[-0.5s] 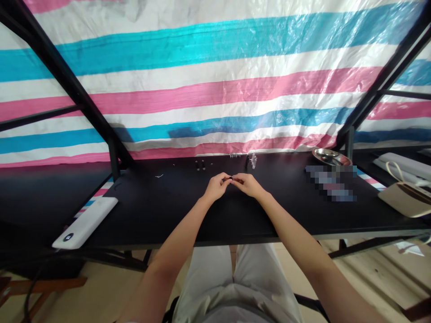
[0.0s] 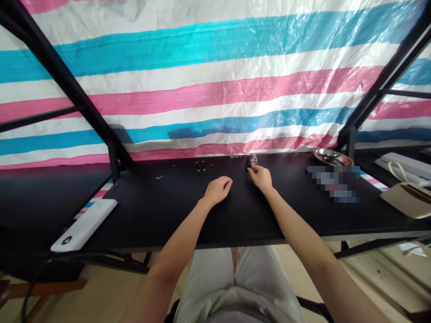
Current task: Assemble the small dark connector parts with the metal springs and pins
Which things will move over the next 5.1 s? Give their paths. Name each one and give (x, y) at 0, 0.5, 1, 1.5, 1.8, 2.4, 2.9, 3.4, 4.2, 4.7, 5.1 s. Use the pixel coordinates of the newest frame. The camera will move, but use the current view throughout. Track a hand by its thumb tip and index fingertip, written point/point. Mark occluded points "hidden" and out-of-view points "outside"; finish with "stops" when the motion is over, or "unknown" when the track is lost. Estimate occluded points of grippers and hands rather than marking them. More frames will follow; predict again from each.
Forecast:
small dark connector part: (204, 166) (204, 166) (204, 166) (204, 166) (204, 166) (204, 166) (204, 166) (204, 166) (204, 165) (215, 171) (227, 181)
tiny metal spring: hidden hidden hidden hidden hidden (254, 171) (256, 173) (238, 184) (238, 185) (238, 185) (235, 181)
left hand: (231, 182)/(233, 184) (230, 183)/(233, 184) (231, 183)/(233, 185) (230, 183)/(233, 185) (231, 184)/(233, 185) (231, 184)/(232, 185) (231, 183)/(232, 185) (225, 180)/(228, 177) (207, 170)/(202, 158) (215, 172)/(216, 170) (231, 183)/(231, 180)
right hand: (249, 169)/(249, 170) (248, 169)/(249, 169) (249, 170)/(250, 171) (255, 170)/(256, 171) (254, 170)/(255, 171) (254, 172)/(255, 172) (257, 176)/(257, 176) (240, 184)/(241, 185) (240, 186)/(239, 185) (240, 186)/(239, 185) (237, 182)/(236, 182)

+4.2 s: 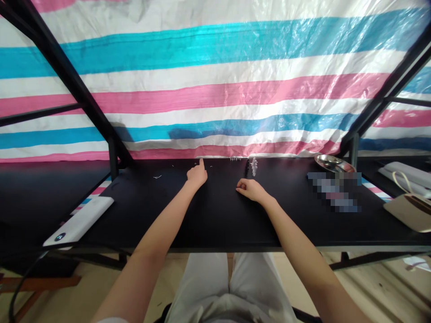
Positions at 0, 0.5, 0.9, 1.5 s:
small dark connector part: (203, 167) (213, 173) (225, 184) (227, 181)
left hand: (206, 171)/(201, 160) (214, 174)/(215, 172) (229, 186)/(229, 183) (228, 181)/(228, 179)
right hand: (238, 190)/(238, 189) (238, 190)/(238, 189) (235, 186)/(235, 185) (235, 180)/(237, 184)

